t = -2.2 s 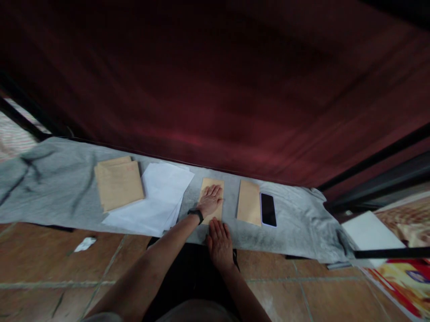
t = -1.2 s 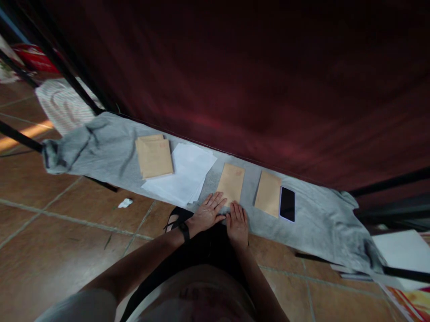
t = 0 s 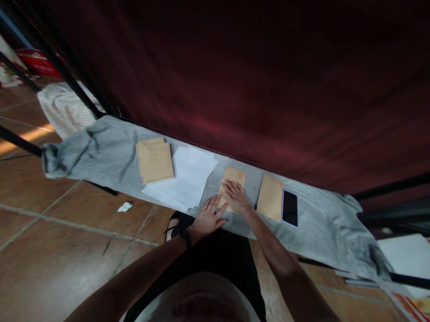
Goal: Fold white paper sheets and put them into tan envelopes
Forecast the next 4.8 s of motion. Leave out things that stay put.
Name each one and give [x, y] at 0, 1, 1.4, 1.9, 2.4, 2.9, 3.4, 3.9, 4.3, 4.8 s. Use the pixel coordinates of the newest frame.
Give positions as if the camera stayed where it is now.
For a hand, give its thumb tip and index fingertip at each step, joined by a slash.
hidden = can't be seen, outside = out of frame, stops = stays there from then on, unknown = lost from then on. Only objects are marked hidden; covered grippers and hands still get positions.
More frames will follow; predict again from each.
tan envelope: [232, 190] [232, 188] [232, 188] [232, 188] [232, 189] [232, 190] [232, 189] [235, 186] [270, 189] [273, 195]
left hand: [226, 221]/[227, 204] [226, 222]/[225, 205] [225, 222]/[225, 207] [225, 222]/[225, 204] [225, 222]/[225, 203] [224, 222]/[225, 204] [221, 205]/[222, 196] [228, 202]/[228, 197] [227, 207]/[229, 205] unknown
right hand: [226, 194]/[223, 184] [222, 206]/[220, 193] [223, 208]/[222, 195] [231, 207]/[234, 195] [239, 211]/[240, 197] [228, 220]/[226, 208] [229, 219]/[227, 208] [234, 212]/[233, 200] [271, 211]/[269, 215] [269, 211]/[266, 215]

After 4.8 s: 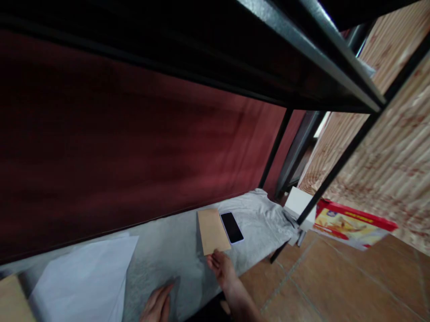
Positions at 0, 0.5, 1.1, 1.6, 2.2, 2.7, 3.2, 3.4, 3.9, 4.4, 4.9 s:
white paper sheet: hidden hidden [77, 315] [75, 317] [153, 272] [159, 284] [158, 290] [138, 294] outside [174, 276] [173, 275]
white paper sheet: hidden hidden hidden hidden [125, 302] [132, 314] outside outside outside outside outside
right hand: [215, 251]/[216, 257] [216, 254]/[212, 262] [209, 269]/[209, 269] [209, 270]/[209, 270] [207, 270]/[207, 270] [184, 283]/[186, 275] [181, 272]/[179, 260] [170, 266]/[169, 253] [166, 298]/[167, 288] [196, 262]/[197, 258] outside

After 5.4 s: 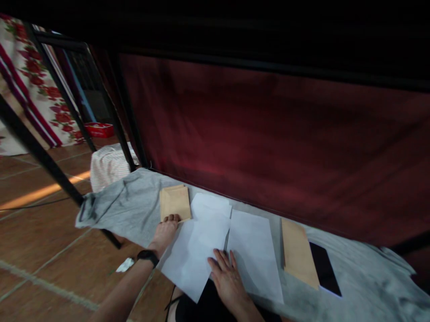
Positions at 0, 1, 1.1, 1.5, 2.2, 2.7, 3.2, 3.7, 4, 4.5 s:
white paper sheet: [254, 253] [254, 253] [253, 250] [255, 251] [255, 243] [254, 238] [252, 236] stops
white paper sheet: [196, 252] [192, 235] [193, 233] [199, 230] stops
left hand: [173, 224]/[178, 221] [170, 226]/[178, 218] [174, 231]/[180, 217] [221, 270]/[225, 247] [226, 270]/[240, 263] [228, 266]/[236, 255] [228, 267]/[235, 256] [256, 259]/[258, 245] [258, 241]/[256, 229] [246, 216]/[241, 207]
right hand: [215, 275]/[206, 261] [211, 250]/[210, 237] [231, 255]/[230, 241] [249, 264]/[251, 250] [264, 267]/[263, 253] [259, 261]/[259, 247] [258, 260]/[257, 249] [257, 265]/[256, 249] [256, 262]/[256, 248] [256, 261]/[258, 247]

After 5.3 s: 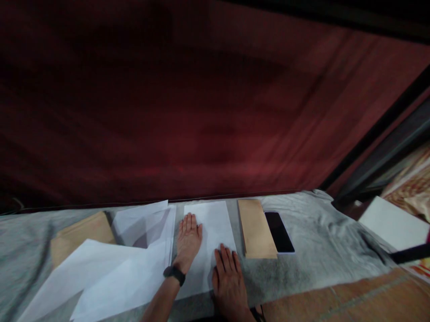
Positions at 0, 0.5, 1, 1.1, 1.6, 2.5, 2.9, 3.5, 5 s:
left hand: [200, 227]/[194, 216] [199, 252]/[195, 235] [198, 252]/[196, 234] [199, 252]/[196, 234] [199, 251]/[195, 235] [206, 259]/[204, 242] [211, 275]/[205, 254] [192, 293]/[185, 270] [187, 308]/[202, 286]
right hand: [214, 270]/[214, 251] [205, 240]/[205, 227] [206, 214]/[209, 205] [213, 211]/[217, 202] [206, 234]/[207, 221] [220, 255]/[225, 238] [220, 256]/[225, 239] [228, 288]/[231, 264] [236, 295]/[232, 273]

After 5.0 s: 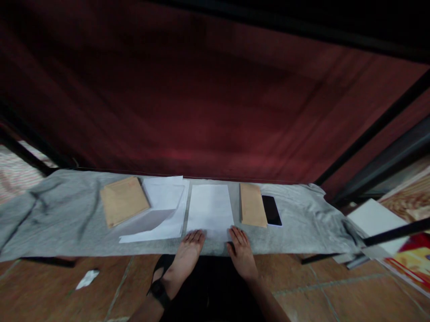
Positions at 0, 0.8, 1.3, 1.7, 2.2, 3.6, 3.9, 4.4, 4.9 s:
white paper sheet: [210, 211] [212, 220] [212, 222] [213, 218] [213, 214] stops
left hand: [195, 244]/[206, 235] [188, 246]/[195, 241] [190, 241]/[193, 238] [193, 227]/[191, 232] [193, 216]/[190, 217] [195, 210]/[192, 211] [195, 210]/[192, 210] [195, 215]/[195, 208] [220, 221]/[219, 209]
right hand: [231, 244]/[229, 230] [233, 242]/[227, 239] [235, 235]/[231, 237] [235, 226]/[234, 228] [234, 220]/[234, 218] [230, 212]/[232, 201] [219, 216]/[221, 206] [217, 219]/[220, 208] [220, 220]/[220, 208]

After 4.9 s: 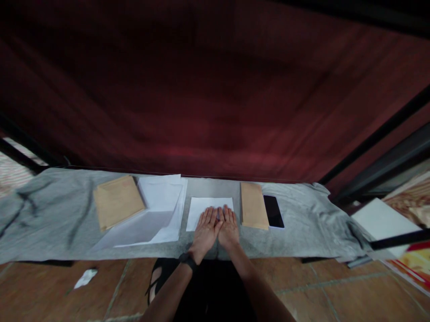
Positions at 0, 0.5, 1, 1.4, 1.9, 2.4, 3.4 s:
left hand: [219, 223]/[218, 210] [207, 221]/[203, 208] [203, 223]/[203, 210] unknown
right hand: [220, 222]/[220, 209] [219, 219]/[221, 208] [205, 214]/[205, 204] [219, 207]/[224, 198] [217, 213]/[222, 202] [223, 217]/[226, 206] [222, 217]/[226, 206]

